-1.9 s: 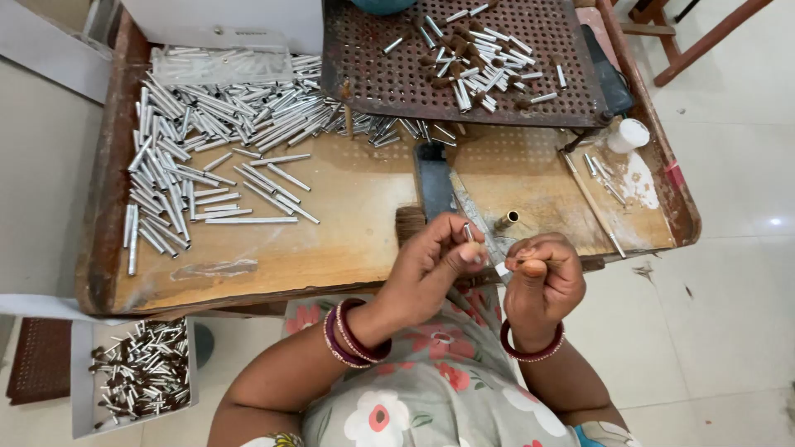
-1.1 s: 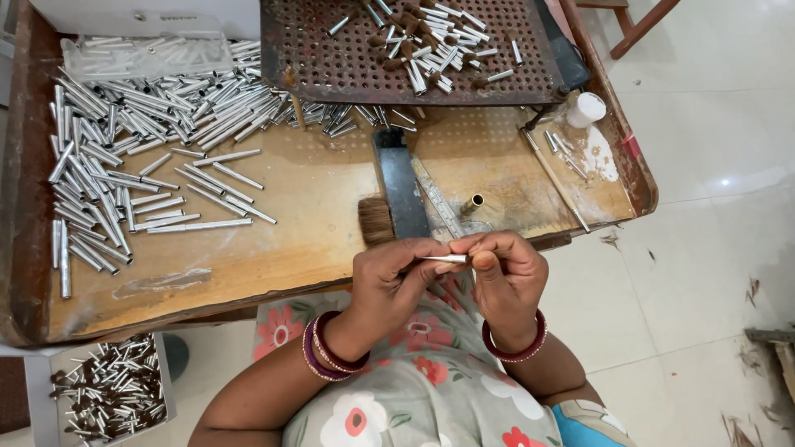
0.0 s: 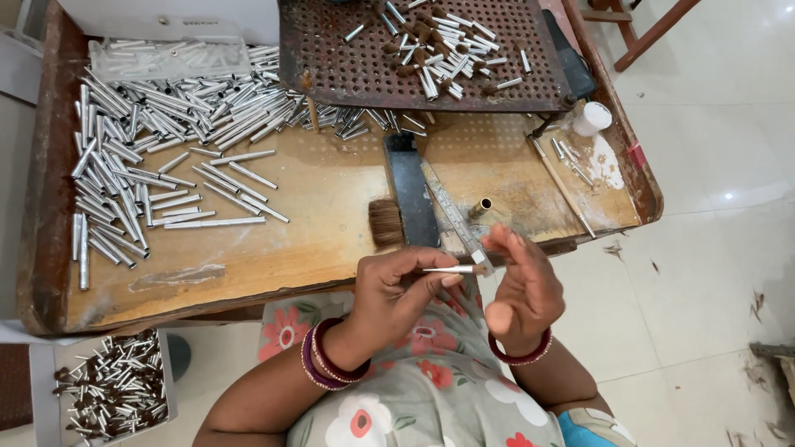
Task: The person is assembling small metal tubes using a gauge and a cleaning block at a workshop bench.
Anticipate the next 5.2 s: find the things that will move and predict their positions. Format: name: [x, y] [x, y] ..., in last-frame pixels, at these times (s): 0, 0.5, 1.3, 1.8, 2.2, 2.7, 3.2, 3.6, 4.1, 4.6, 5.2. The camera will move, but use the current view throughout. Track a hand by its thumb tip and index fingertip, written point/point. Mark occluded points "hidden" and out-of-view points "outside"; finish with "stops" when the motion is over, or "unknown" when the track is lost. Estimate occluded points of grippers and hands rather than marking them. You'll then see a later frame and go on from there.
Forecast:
short silver metal tube: [452, 269] [461, 280] [395, 209] [386, 207] [390, 211] [424, 231] [461, 273] [458, 280] [468, 274] [490, 280] [486, 279]
wooden stick with metal tip: [563, 186] [563, 186] [553, 168] [473, 255] [456, 250] [502, 183] [532, 180] stops
small tuft of brown bristles: [482, 268] [485, 279] hidden hidden hidden hidden hidden hidden [459, 260] [481, 266] [478, 265]
left hand: [445, 274]/[452, 266] [457, 287]/[461, 278] [404, 222]/[404, 212] [384, 212]/[389, 207] [392, 219]/[397, 212] [432, 243]/[424, 239] [440, 261]/[449, 255] [434, 257]/[447, 262] [465, 282]/[458, 282] [452, 320]/[445, 300] [453, 305]/[438, 291]
right hand: [497, 318]/[518, 236] [475, 285]/[482, 260] [544, 177]/[561, 164] [477, 256]/[490, 249] [465, 254]/[474, 247] [491, 221]/[498, 204] [463, 283]/[466, 268] [463, 296]/[469, 281] [466, 301]/[472, 293] [500, 287]/[498, 278] [498, 290]/[494, 279]

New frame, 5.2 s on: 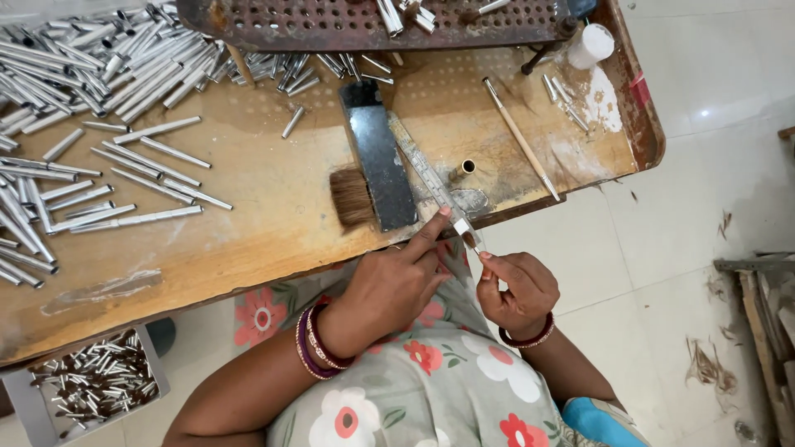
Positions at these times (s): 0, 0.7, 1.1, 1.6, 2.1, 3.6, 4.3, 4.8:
short silver metal tube: [479, 255] [407, 158] hidden hidden hidden hidden hidden hidden
small tuft of brown bristles: [470, 240] [381, 147] hidden hidden hidden hidden hidden hidden
left hand: [444, 284]/[427, 269] [363, 214]/[353, 183] [300, 187]/[288, 155] [407, 244]/[365, 152] [335, 209]/[339, 126] outside unknown
right hand: [492, 265]/[488, 255] [415, 176]/[416, 159] [433, 61]/[436, 23] [410, 213]/[413, 196] [412, 209]/[417, 185] [506, 106]/[527, 88] [510, 109]/[529, 92] [494, 111]/[508, 103]

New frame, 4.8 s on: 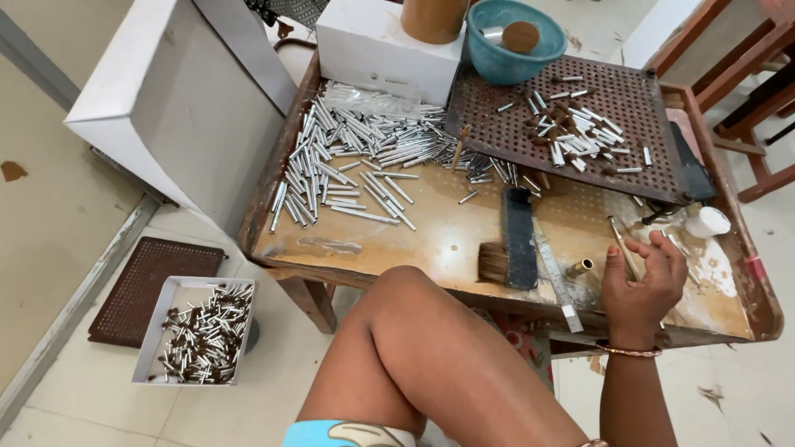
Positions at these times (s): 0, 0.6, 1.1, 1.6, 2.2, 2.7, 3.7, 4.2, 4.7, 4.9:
right hand: [615, 251]/[628, 249] [621, 250]/[636, 246] [623, 254]/[638, 250] [626, 253]/[639, 250] [640, 252]/[655, 249] [543, 293]/[561, 279] [624, 231]/[623, 233] [621, 236]/[619, 237] [612, 243]/[610, 241] [609, 246]/[609, 244]

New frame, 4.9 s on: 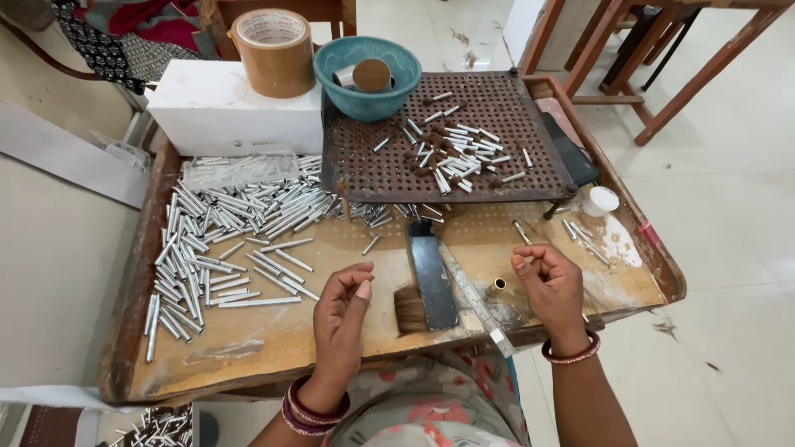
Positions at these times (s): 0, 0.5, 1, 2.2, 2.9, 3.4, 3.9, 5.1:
left hand: [365, 290]/[368, 280] [365, 292]/[367, 283] [369, 298]/[371, 287] [362, 292]/[359, 281] [354, 297]/[364, 295] [358, 308]/[347, 343] [393, 322]/[382, 287] [388, 357]/[382, 327]
right hand: [517, 259]/[517, 255] [513, 259]/[514, 255] [515, 265]/[516, 260] [508, 262]/[510, 261] [558, 259]/[534, 273] [536, 272]/[558, 299] [516, 294]/[527, 288] [403, 338]/[407, 337]

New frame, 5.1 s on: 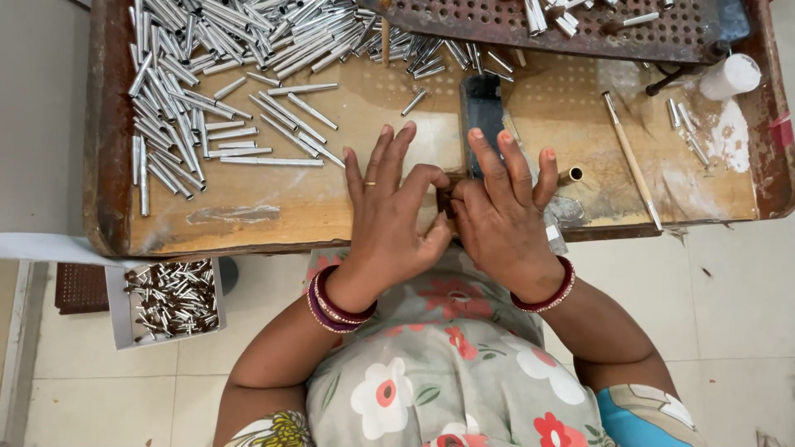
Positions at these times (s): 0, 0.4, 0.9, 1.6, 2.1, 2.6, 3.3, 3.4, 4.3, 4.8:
small brass cylinder cup: [569, 176] [569, 176] [569, 176] [569, 176] [569, 176] [569, 176] [569, 176] [581, 176] [588, 179] [589, 168]
small tuft of brown bristles: hidden [458, 196] [515, 225] [562, 230] [596, 180] [582, 180] [589, 173] [584, 172] [585, 177] [582, 166]
left hand: [439, 216]/[439, 181] [451, 208]/[449, 196] [514, 220]/[501, 229] [544, 224]/[536, 232] [572, 185]/[566, 137] [561, 185]/[592, 125] [455, 153]/[439, 159] [444, 151]/[425, 157] [417, 155]/[415, 161] [411, 155]/[404, 148]
right hand: [456, 198]/[461, 197] [473, 194]/[478, 192] [520, 225]/[531, 220] [556, 253]/[575, 210] [610, 179]/[607, 178] [585, 174]/[587, 172] [565, 196]/[606, 146] [562, 187]/[591, 160] [558, 186]/[583, 176] [553, 180]/[581, 174]

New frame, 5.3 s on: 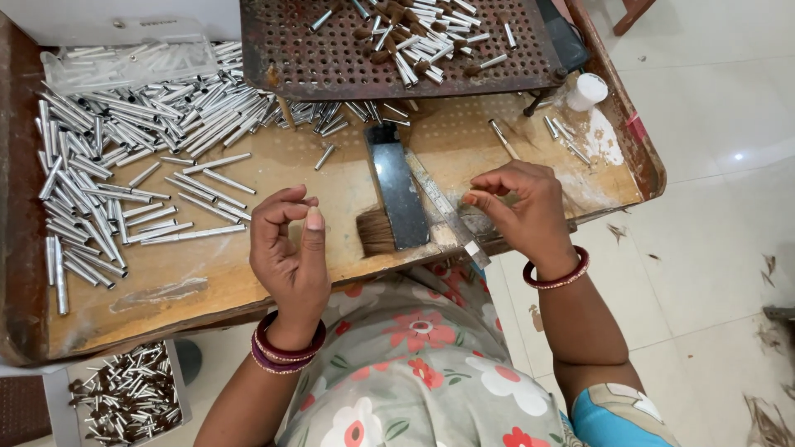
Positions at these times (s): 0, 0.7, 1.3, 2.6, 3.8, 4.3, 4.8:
short silver metal tube: [324, 156] [324, 156] [324, 156] [441, 264] [433, 268] [442, 275] [385, 235]
wooden stick with metal tip: [514, 158] [514, 158] [514, 158] [514, 158] [514, 158] [514, 158] [534, 169]
small tuft of brown bristles: [473, 195] [479, 233] [469, 246] [462, 257] [461, 261] hidden hidden
left hand: [316, 215]/[305, 210] [451, 233]/[456, 229] [463, 244]/[461, 255] [430, 261]/[432, 247] [436, 268]/[432, 255] [442, 275]/[443, 259] [392, 234]/[392, 230]
right hand: [464, 198]/[477, 185] [504, 229]/[499, 224] [467, 257]/[477, 240] [479, 251]/[468, 245] [464, 277]/[470, 237] [467, 291]/[467, 250] [535, 172]/[544, 165]

